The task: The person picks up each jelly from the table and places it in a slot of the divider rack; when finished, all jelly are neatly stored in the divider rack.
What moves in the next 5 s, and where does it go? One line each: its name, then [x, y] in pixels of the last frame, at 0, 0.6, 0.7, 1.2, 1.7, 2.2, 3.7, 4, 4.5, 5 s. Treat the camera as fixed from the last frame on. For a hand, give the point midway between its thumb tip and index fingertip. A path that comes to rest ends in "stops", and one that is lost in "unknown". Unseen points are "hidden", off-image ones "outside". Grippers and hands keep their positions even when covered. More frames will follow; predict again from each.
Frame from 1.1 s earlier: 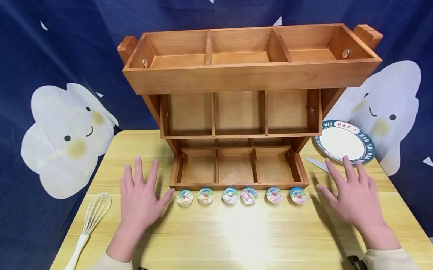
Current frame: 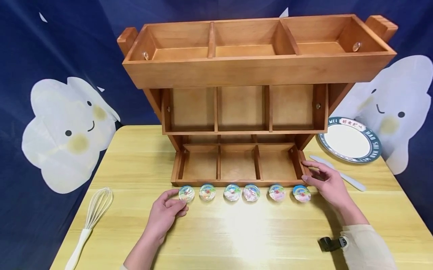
jelly cup with colorful lid: [187, 194] [187, 193] [187, 194] [189, 193] [188, 194] [186, 189] [199, 155] [204, 154] [209, 153] [209, 155]
left hand: [181, 198] [185, 195] [186, 194] [185, 194] [185, 195] [183, 189] [199, 156] [204, 155] [207, 155] [208, 156]

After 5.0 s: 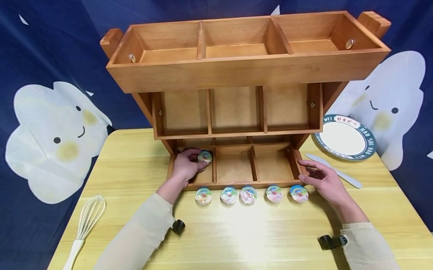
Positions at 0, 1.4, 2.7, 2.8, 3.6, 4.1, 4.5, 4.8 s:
left hand: [203, 159] [198, 160] [194, 202] [195, 202] [204, 202] [203, 202] stops

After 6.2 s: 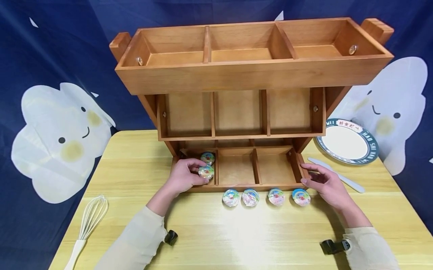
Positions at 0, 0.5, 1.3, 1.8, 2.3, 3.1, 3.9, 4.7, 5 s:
jelly cup with colorful lid: [231, 198] [231, 198] [231, 198] [231, 198] [231, 197] [231, 199] [229, 203] [241, 167] [245, 158]
left hand: [206, 175] [206, 175] [200, 175] [217, 199] [228, 202] [231, 204] [232, 208] [243, 171] [247, 162]

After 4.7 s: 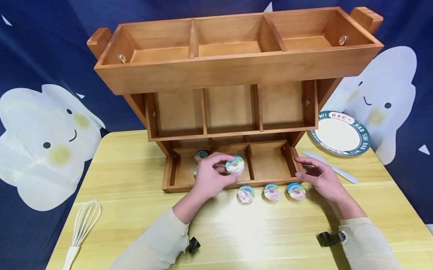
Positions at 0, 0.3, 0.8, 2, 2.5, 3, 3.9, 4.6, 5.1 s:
jelly cup with colorful lid: [235, 165] [239, 155] stops
jelly cup with colorful lid: [246, 194] [246, 194] [246, 194] [246, 194] [246, 194] [246, 194] [247, 198] [243, 202] [242, 184]
left hand: [237, 169] [241, 159] [242, 157] [236, 161] [230, 191] [242, 204] [251, 203] [248, 208] [247, 189]

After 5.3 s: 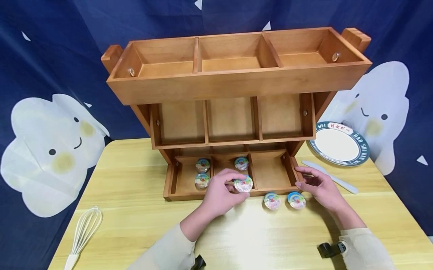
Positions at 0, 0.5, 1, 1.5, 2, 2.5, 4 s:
left hand: [247, 188] [249, 181] [248, 179] [247, 181] [245, 180] [240, 183] [275, 208]

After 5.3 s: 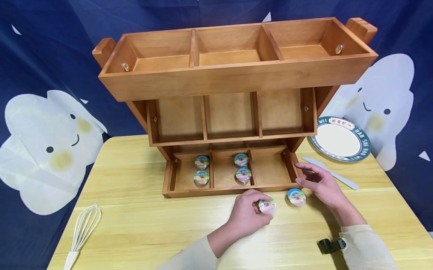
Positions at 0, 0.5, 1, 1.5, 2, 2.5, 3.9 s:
jelly cup with colorful lid: [267, 206] [267, 186] [276, 164] [280, 158] stops
left hand: [271, 210] [272, 190] [280, 166] [283, 159] [283, 158] [280, 158] [277, 162]

